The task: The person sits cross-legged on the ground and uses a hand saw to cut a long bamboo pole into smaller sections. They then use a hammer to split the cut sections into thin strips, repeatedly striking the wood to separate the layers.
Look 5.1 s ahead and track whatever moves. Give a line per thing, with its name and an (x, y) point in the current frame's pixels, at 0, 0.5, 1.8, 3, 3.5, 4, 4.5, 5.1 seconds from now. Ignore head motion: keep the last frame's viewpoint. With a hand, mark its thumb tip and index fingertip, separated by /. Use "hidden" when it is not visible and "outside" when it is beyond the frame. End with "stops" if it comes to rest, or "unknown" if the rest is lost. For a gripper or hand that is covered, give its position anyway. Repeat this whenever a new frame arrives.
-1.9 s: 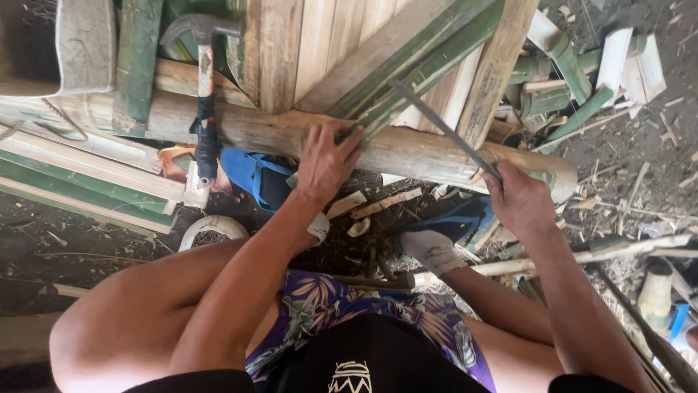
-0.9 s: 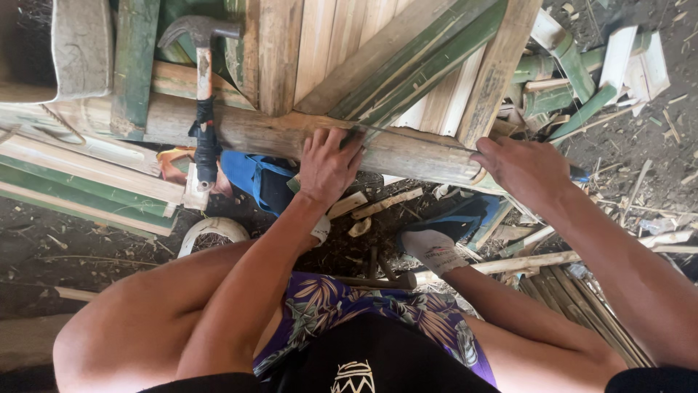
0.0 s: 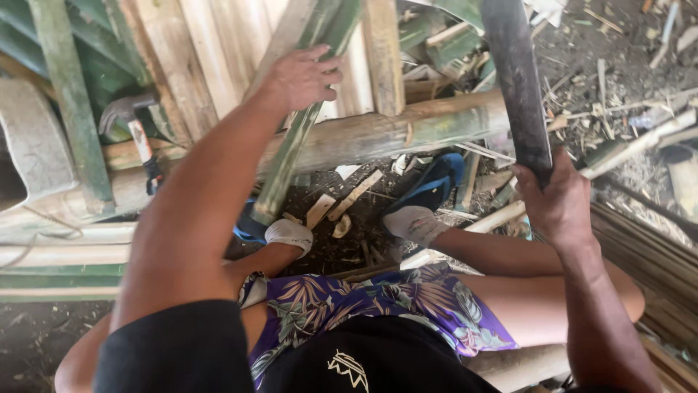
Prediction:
machete with blue handle: (519, 93) (494, 99) (429, 81) (454, 76) (425, 86) (422, 84) (500, 88) (475, 81)
narrow green bamboo slat: (305, 115) (422, 137) (422, 138) (389, 123) (381, 124) (376, 122) (376, 123) (381, 115)
left hand: (295, 98)/(330, 97) (404, 165)/(392, 139) (415, 164)/(401, 158) (385, 128)/(407, 101) (393, 130)/(406, 108) (384, 134)/(395, 112) (392, 126)/(403, 110) (395, 130)/(391, 118)
right hand: (519, 169)/(537, 167) (480, 172)/(485, 173) (447, 155)/(470, 138) (464, 162)/(480, 152) (446, 159)/(462, 150) (448, 154)/(464, 143) (475, 168)/(499, 156) (464, 156)/(481, 143)

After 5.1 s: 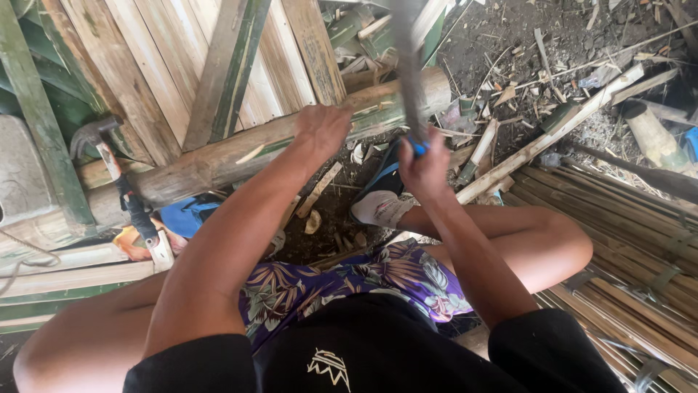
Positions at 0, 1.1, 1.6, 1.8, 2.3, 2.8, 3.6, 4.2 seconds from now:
machete with blue handle: (409, 76) (379, 81) (353, 73) stops
claw hammer: (118, 178) (118, 178) (118, 178) (118, 178) (118, 178) (118, 178) (260, 172) (281, 164)
narrow green bamboo slat: (333, 120) (268, 79) (277, 69) (277, 75) (275, 77) (244, 83) (246, 83) (273, 72)
left hand: (343, 129)/(339, 120) (274, 117)/(254, 86) (272, 103)/(258, 82) (215, 89)/(218, 84) (33, 202)/(36, 194) (40, 195)/(29, 193) (137, 86)/(156, 89) (268, 93)/(278, 90)
right hand: (401, 138)/(415, 125) (391, 130)/(405, 114) (333, 115)/(336, 95) (293, 103)/(304, 78) (281, 76)/(303, 40) (260, 71)/(279, 43) (274, 184)/(276, 168) (300, 172)/(313, 158)

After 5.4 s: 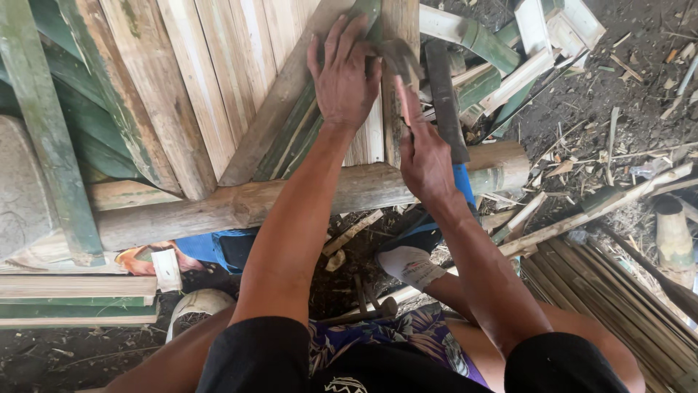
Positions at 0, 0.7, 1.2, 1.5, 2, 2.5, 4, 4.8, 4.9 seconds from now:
claw hammer: (409, 109) (412, 101) (418, 118) (421, 117) (392, 137) (356, 179) (359, 207) (320, 197) (322, 185)
narrow green bamboo slat: (311, 142) (307, 141) (308, 141) (311, 138) (331, 98) (331, 98) (331, 98) (340, 84) (339, 80)
left hand: (377, 60)/(369, 51) (366, 63)/(368, 55) (351, 67)/(354, 18) (356, 60)/(362, 8) (111, 94)/(122, 83) (10, 179)/(11, 169) (284, 139)/(282, 141) (294, 158)/(293, 153) (293, 156)/(290, 156)
right hand: (412, 130)/(411, 89) (407, 129)/(417, 78) (405, 141)/(415, 109) (408, 141)/(417, 108) (387, 164)/(397, 123) (357, 202)/(364, 165) (363, 234)/(368, 198) (334, 219)/(324, 177) (335, 215)/(326, 174)

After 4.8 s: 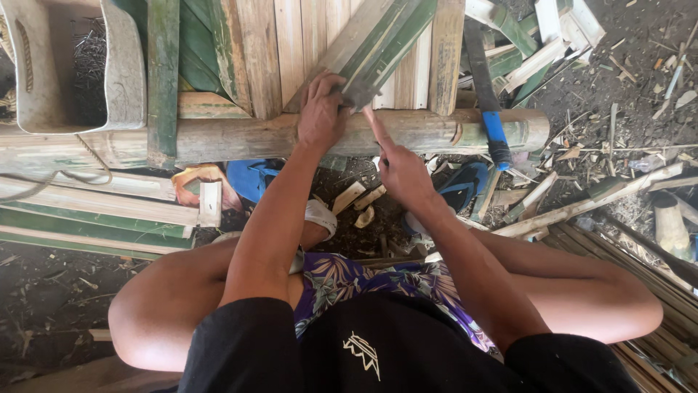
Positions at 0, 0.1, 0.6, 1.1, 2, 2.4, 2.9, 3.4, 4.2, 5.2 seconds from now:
claw hammer: (376, 129) (383, 112) (377, 117) (374, 124) (379, 121) (371, 102) (328, 109) (318, 101) (315, 91) (315, 91)
left hand: (349, 112)/(349, 108) (348, 110)/(346, 110) (347, 108)/(343, 105) (367, 87)/(357, 4) (369, 88)/(356, 13) (325, 52)/(321, 42) (334, 110)/(301, 56) (332, 95)/(331, 59) (424, 115)/(426, 103) (420, 117)/(425, 103)
right hand: (383, 153)/(384, 109) (387, 145)/(390, 100) (386, 138)/(387, 93) (388, 155)/(393, 118) (388, 162)/(388, 132) (360, 150)/(370, 116) (414, 199)/(413, 184) (513, 172)/(513, 169) (511, 78)/(509, 75) (503, 35)/(507, 31)

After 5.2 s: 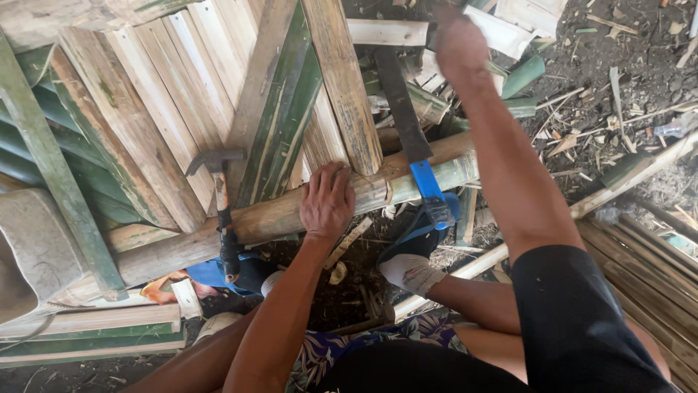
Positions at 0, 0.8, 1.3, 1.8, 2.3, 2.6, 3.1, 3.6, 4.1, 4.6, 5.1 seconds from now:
machete with blue handle: (412, 136) (412, 136) (412, 136) (397, 125) (418, 153) (424, 156) (461, 165) (455, 177) (490, 196) (499, 189) (488, 177)
wide green bamboo slat: (57, 175) (57, 175) (57, 175) (120, 150) (248, 215) (265, 185) (236, 209) (209, 221) (205, 232) (213, 235) (213, 238)
short green bamboo offcut: (449, 22) (416, 102) hidden hidden hidden hidden hidden hidden hidden hidden hidden
left hand: (346, 184)/(346, 168) (346, 177)/(350, 165) (162, 172)/(155, 154) (154, 192)/(90, 160) (274, 213)/(257, 181) (268, 205)/(262, 171) (332, 212)/(346, 182) (315, 223)/(340, 179) (325, 227)/(334, 196) (317, 223)/(329, 182) (326, 222)/(333, 197)
right hand: (440, 35)/(446, 25) (434, 142)/(433, 119) (386, 150)/(397, 136) (408, 177)/(425, 143) (422, 217)/(432, 210) (420, 217)/(429, 215) (448, 231)/(468, 219) (448, 233)/(468, 222) (453, 255)/(472, 245) (451, 251)/(471, 241) (445, 239)/(468, 224)

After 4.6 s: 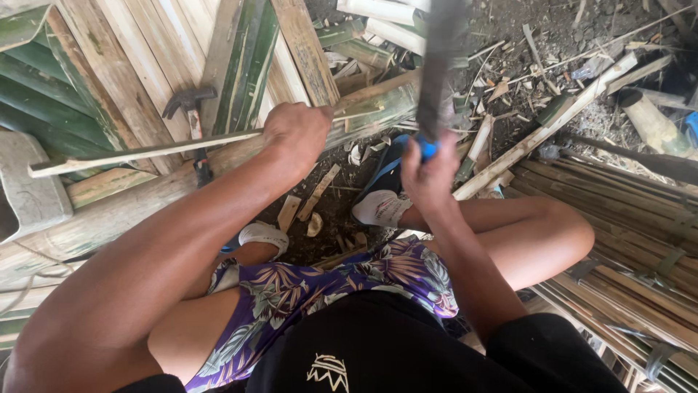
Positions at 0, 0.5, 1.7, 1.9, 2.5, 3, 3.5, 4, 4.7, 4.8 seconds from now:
machete with blue handle: (435, 76) (427, 73) (377, 88) (383, 89) (338, 105) (346, 93) (348, 127) (332, 121) (410, 108) (414, 103)
wide green bamboo slat: (207, 142) (207, 145) (239, 156) (265, 141) (266, 157) (270, 159) (266, 153) (265, 152) (278, 143) (277, 146)
left hand: (297, 135)/(305, 99) (304, 133)/(309, 115) (279, 135)/(276, 104) (285, 144)/(268, 109) (287, 144)/(266, 117) (280, 163)/(262, 140) (276, 165)/(264, 143) (276, 165)/(266, 145) (268, 134)/(292, 112) (267, 125)/(303, 116)
right hand: (409, 141)/(423, 129) (403, 135)/(419, 119) (391, 146)/(406, 138) (392, 150)/(406, 144) (362, 155)/(366, 135) (371, 135)/(378, 128) (367, 124)/(381, 114) (341, 115)/(354, 104) (435, 121)/(452, 115) (438, 129)/(454, 120)

